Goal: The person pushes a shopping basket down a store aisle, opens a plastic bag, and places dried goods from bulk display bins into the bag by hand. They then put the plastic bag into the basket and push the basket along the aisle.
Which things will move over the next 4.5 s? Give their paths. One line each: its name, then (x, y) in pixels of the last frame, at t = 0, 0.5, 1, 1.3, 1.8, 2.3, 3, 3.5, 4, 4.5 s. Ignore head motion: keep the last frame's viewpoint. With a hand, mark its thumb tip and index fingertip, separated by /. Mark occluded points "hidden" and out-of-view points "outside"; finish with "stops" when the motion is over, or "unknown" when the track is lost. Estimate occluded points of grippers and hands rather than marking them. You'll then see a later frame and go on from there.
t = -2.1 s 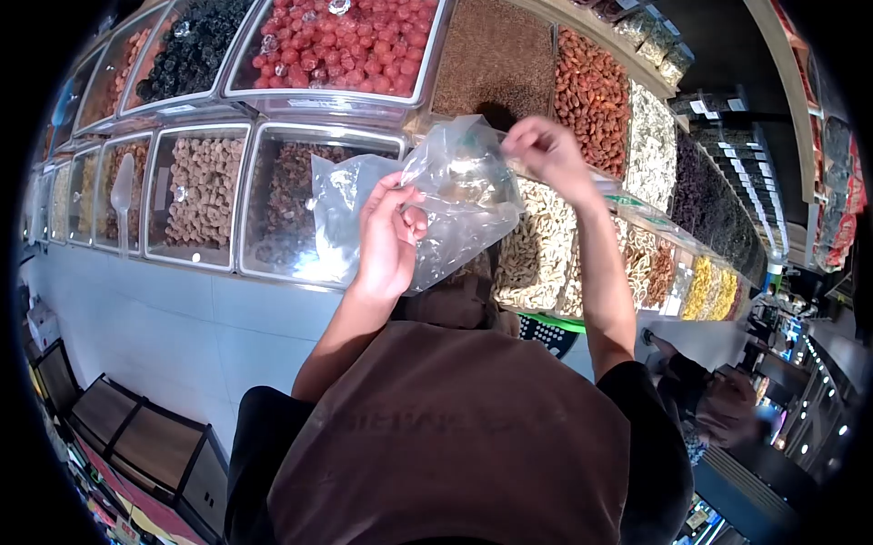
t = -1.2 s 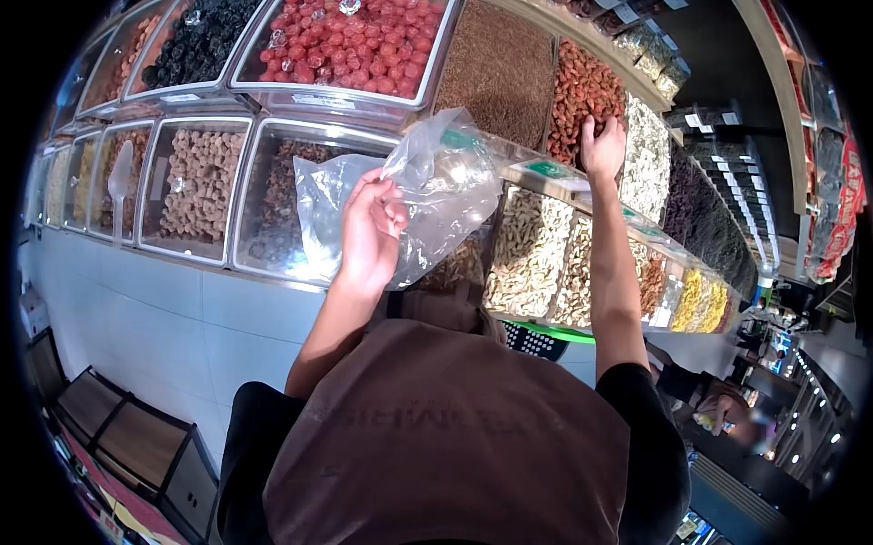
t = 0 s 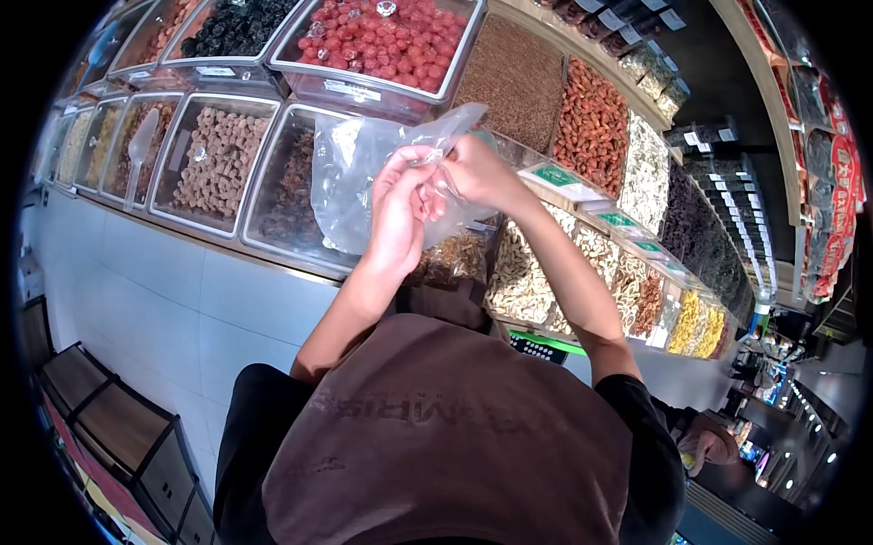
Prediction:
clear plastic bag: (371, 177) (334, 201) (272, 198) (291, 195) (327, 242) stops
clear lidded bin of dark brown dried goods: (321, 188) (321, 188) (321, 188) (321, 188) (321, 188) (332, 196) (329, 214) (330, 218) (342, 224) (332, 216)
handful of dried red fruit: hidden (343, 200) (327, 209) (320, 214) (324, 245) stops
left hand: (427, 164)/(431, 151) (320, 203)/(326, 199) (211, 192)/(224, 185) (260, 202)/(260, 195) (367, 286)/(372, 274) (278, 254)/(283, 253) (291, 282)/(293, 278) (284, 294)/(286, 290) (230, 282)/(234, 276) (365, 150)/(356, 134)
right hand: (435, 157)/(433, 168) (357, 217)/(356, 204) (461, 280)/(458, 284) (424, 290)/(425, 291) (426, 288)/(427, 286) (380, 274)/(386, 267) (383, 287)/(386, 294) (383, 293)/(386, 298) (419, 266)/(417, 274) (413, 189)/(410, 194)

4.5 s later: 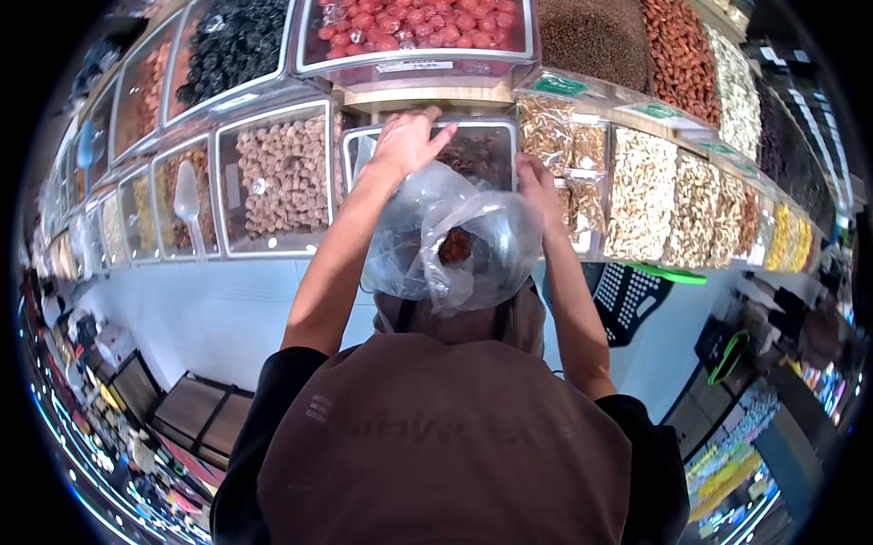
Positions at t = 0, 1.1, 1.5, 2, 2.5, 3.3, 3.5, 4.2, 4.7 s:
clear plastic bag: (447, 238) (447, 238) (447, 238) (447, 238) (447, 238) (422, 199) (425, 200) (420, 204) (445, 216)
clear lidded bin of dark brown dried goods: (436, 202) (435, 197) (432, 198) (433, 187) (429, 177) (431, 171) (431, 168) (430, 178) (430, 178)
left hand: (455, 127)/(434, 110) (458, 146)/(438, 134) (455, 150)/(438, 133) (454, 133)/(437, 120) (444, 122)/(430, 101) (394, 182)/(373, 143) (390, 187)/(372, 146) (355, 183)/(355, 171) (448, 252)/(437, 243)
right hand: (521, 157)/(515, 159) (468, 123)/(475, 122) (473, 133)/(470, 132) (477, 114)/(475, 109) (509, 116)/(510, 129) (505, 147)/(505, 170) (506, 147)/(506, 170) (497, 149)/(498, 165) (535, 233)/(536, 236)

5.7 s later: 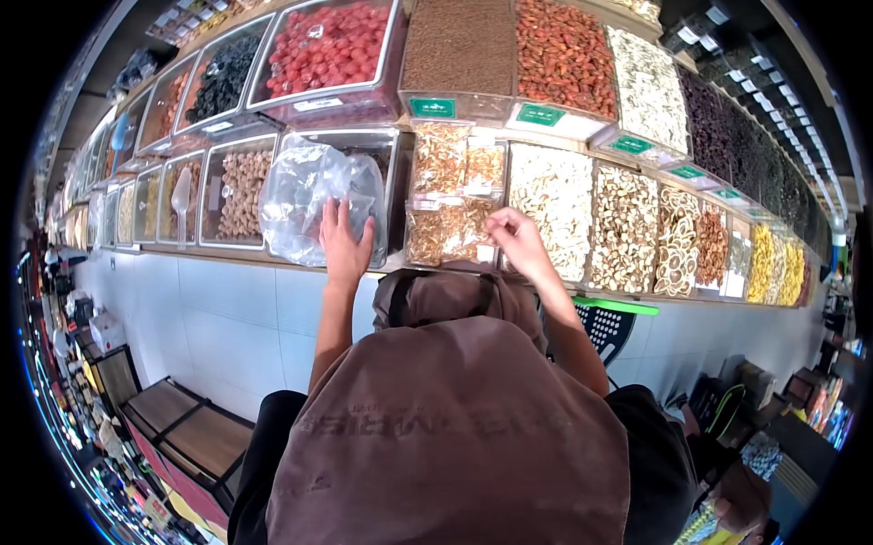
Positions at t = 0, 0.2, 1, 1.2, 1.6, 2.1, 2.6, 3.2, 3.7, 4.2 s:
left hand: (369, 222)/(344, 200) (368, 230)/(348, 209) (332, 233)/(327, 220) (333, 232)/(324, 226) (315, 221)/(309, 223) (321, 221)/(316, 219) (355, 236)/(348, 234) (372, 252)/(365, 252) (378, 250)/(371, 250) (339, 237)/(347, 242)
right hand: (488, 228)/(487, 224) (539, 165)/(536, 159) (560, 50)/(572, 54) (582, 43)/(588, 52) (541, 57)/(529, 60) (329, 178)/(328, 203) (453, 125)/(446, 125) (513, 54)/(520, 46) (509, 56)/(513, 47) (505, 75)/(511, 72)

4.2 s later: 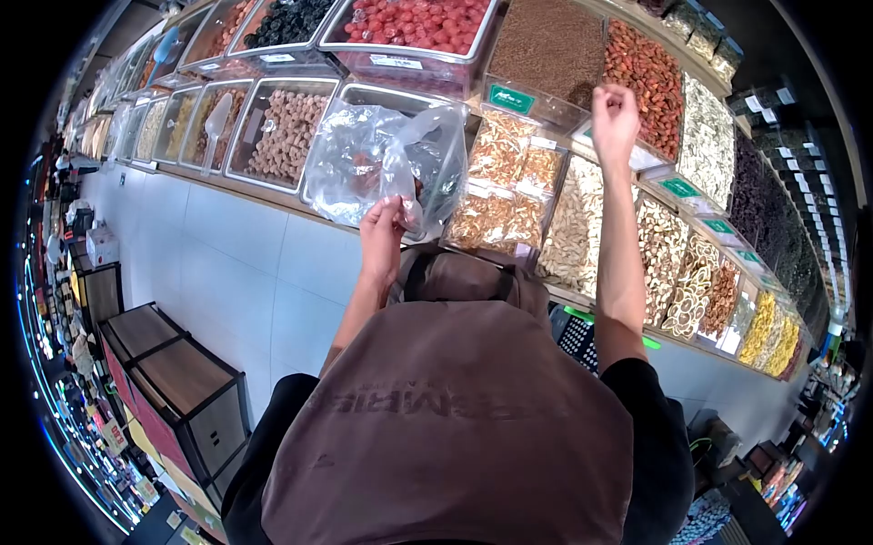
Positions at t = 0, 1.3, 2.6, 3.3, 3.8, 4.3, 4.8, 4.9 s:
clear plastic bag: (385, 166) (390, 166) (387, 168) (393, 167) (400, 165) (404, 172) stops
left hand: (395, 200)/(402, 207) (421, 213)/(429, 220) (378, 199)/(385, 201) (399, 207)/(400, 210) (428, 208)/(425, 214) (430, 219)/(428, 225) (426, 216)/(428, 221) (424, 211)/(426, 215)
right hand: (597, 92)/(601, 91) (620, 92)/(625, 94) (569, 114)/(568, 111) (586, 98)/(591, 86) (629, 93)/(646, 95) (656, 87)/(657, 95) (622, 101)/(616, 107) (553, 118)/(551, 133)

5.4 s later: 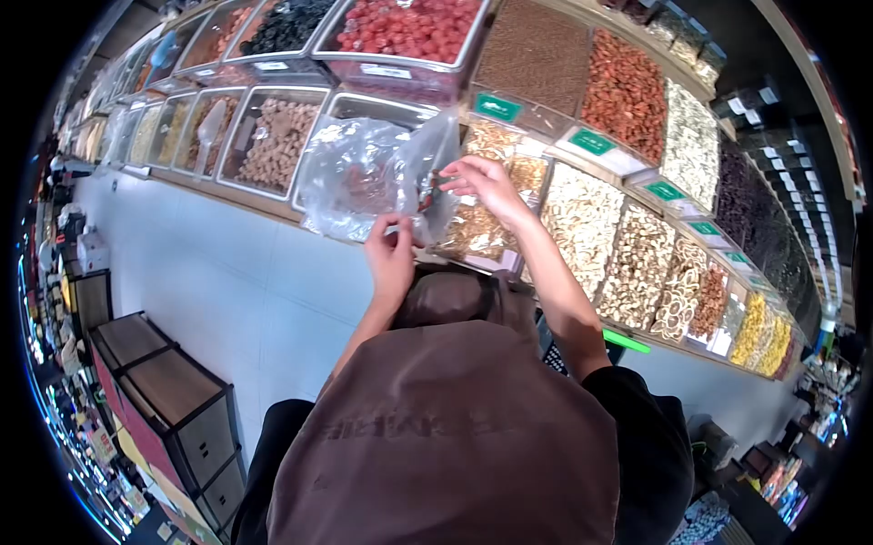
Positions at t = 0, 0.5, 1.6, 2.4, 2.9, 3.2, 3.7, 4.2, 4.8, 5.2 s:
clear plastic bag: (378, 177) (368, 178) (387, 174) (388, 175) (394, 181) (384, 227) (371, 294) (503, 328) (496, 381) (461, 335)
left hand: (407, 219)/(408, 222) (416, 226)/(419, 233) (407, 217)/(412, 228) (352, 211)/(361, 215) (252, 173)/(261, 178) (171, 190)/(183, 188) (335, 384)/(328, 379) (504, 418)/(537, 410) (564, 427)/(557, 421) (543, 366)/(535, 365)
right hand: (459, 166)/(445, 169) (597, 106)/(627, 106) (643, 91)/(645, 104) (366, 166)/(379, 157) (385, 170)/(406, 173) (370, 165)/(366, 189) (355, 365)/(358, 323) (493, 453)/(504, 437) (547, 456)/(546, 447) (520, 399)/(512, 396)

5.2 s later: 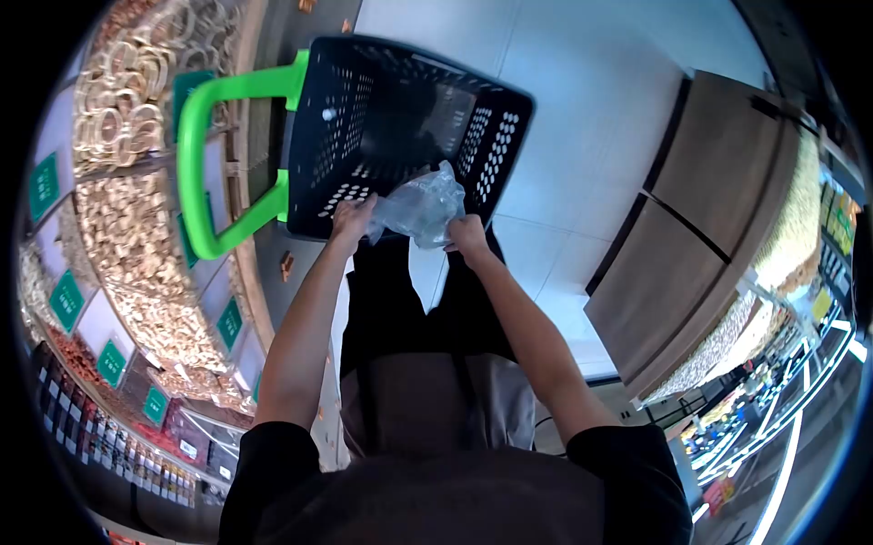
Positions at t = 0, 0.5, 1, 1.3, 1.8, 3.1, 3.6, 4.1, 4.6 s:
clear plastic bag: (420, 208) (439, 195) (426, 167) (418, 151) stops
black shopping basket with green handle: (402, 136) (402, 136) (402, 136) (404, 137) (407, 148) (416, 242) (445, 340) (434, 354) (397, 376)
left hand: (375, 199)/(377, 213) (404, 180)/(397, 177) (208, 134)/(219, 110) (232, 141)/(245, 120) (216, 194)/(220, 177) (489, 435)/(487, 427) (542, 449)/(539, 444) (513, 448)/(513, 442) (452, 466)/(453, 461)
right hand: (449, 220)/(446, 230) (440, 195)/(449, 191) (442, 185)/(448, 183) (394, 181)/(394, 174) (237, 308)/(233, 244) (505, 416)/(496, 408) (544, 435)/(537, 429) (508, 446)/(501, 442) (449, 466)/(442, 461)

